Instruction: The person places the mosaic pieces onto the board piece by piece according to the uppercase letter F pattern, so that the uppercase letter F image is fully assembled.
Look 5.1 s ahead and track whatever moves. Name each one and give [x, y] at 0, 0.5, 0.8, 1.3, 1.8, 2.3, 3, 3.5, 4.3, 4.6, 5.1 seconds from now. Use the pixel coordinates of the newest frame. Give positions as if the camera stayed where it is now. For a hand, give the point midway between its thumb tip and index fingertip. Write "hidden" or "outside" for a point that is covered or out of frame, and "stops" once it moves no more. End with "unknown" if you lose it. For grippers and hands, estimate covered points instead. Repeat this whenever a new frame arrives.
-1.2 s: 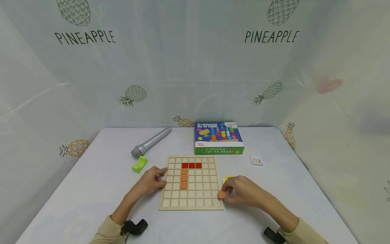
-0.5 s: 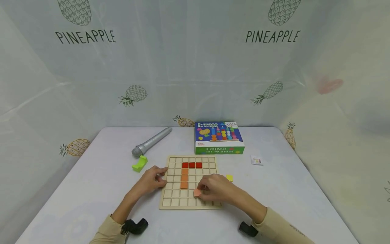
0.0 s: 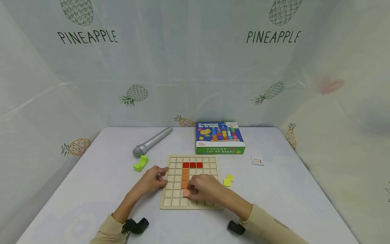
yellow square tile: [227, 182] [227, 182] [227, 182] [227, 182] [227, 181] [227, 182] [223, 180] [206, 178] [192, 177] stops
right hand: [188, 195] [186, 195] [186, 195] [192, 192] [224, 186] [228, 186] [224, 184] [207, 182] [192, 180] stops

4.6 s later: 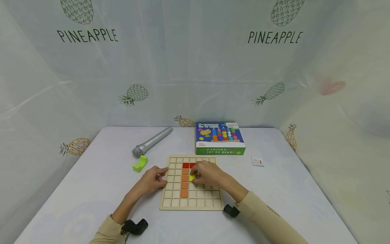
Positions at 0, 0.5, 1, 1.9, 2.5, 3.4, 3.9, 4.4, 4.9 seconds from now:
yellow square tile: hidden hidden hidden [230, 179] [229, 179] [207, 178] [199, 177] stops
right hand: [192, 181] [192, 182] [204, 178] [232, 183] [232, 183] [207, 181] [200, 181] stops

